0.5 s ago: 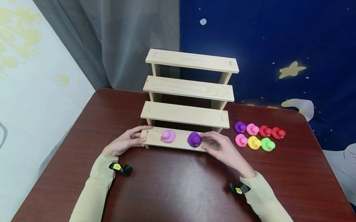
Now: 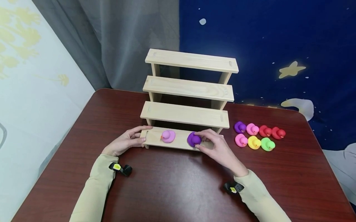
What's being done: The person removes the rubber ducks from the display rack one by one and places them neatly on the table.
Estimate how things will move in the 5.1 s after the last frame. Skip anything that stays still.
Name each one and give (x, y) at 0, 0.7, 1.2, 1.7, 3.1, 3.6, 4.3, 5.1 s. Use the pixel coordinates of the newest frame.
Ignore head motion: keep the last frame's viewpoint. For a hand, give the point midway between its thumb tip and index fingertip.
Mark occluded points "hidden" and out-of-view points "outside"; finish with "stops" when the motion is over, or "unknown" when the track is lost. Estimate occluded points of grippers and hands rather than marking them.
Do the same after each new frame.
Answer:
dark purple rubber duck: (194, 139) (197, 142) (205, 142) (215, 143) (247, 145) (258, 145) (272, 147) (285, 148)
right hand: (192, 141) (196, 144) (204, 145) (214, 145) (248, 147) (261, 148) (275, 149) (290, 149)

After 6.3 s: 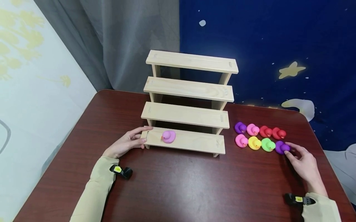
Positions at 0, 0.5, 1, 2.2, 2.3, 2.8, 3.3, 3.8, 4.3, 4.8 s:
right hand: (284, 148) (287, 145) (279, 142) (251, 139) (249, 139) (240, 138) (230, 141) (215, 142) (195, 144) (183, 144)

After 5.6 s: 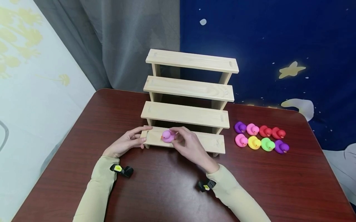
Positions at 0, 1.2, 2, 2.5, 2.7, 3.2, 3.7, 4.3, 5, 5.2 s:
light purple rubber duck: (168, 136) (165, 137) (175, 138) (182, 139) (186, 139) (193, 140) (200, 139) (212, 140) (224, 140) (227, 141)
right hand: (167, 136) (160, 138) (171, 138) (180, 138) (184, 139) (192, 139) (199, 139) (211, 139) (223, 140) (228, 141)

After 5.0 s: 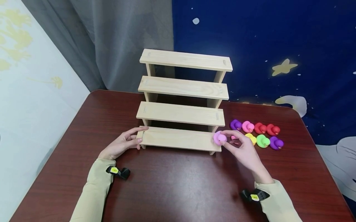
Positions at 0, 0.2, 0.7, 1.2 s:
light purple rubber duck: (220, 138) (223, 139) (231, 144) (235, 149)
right hand: (219, 138) (224, 139) (232, 144) (234, 149)

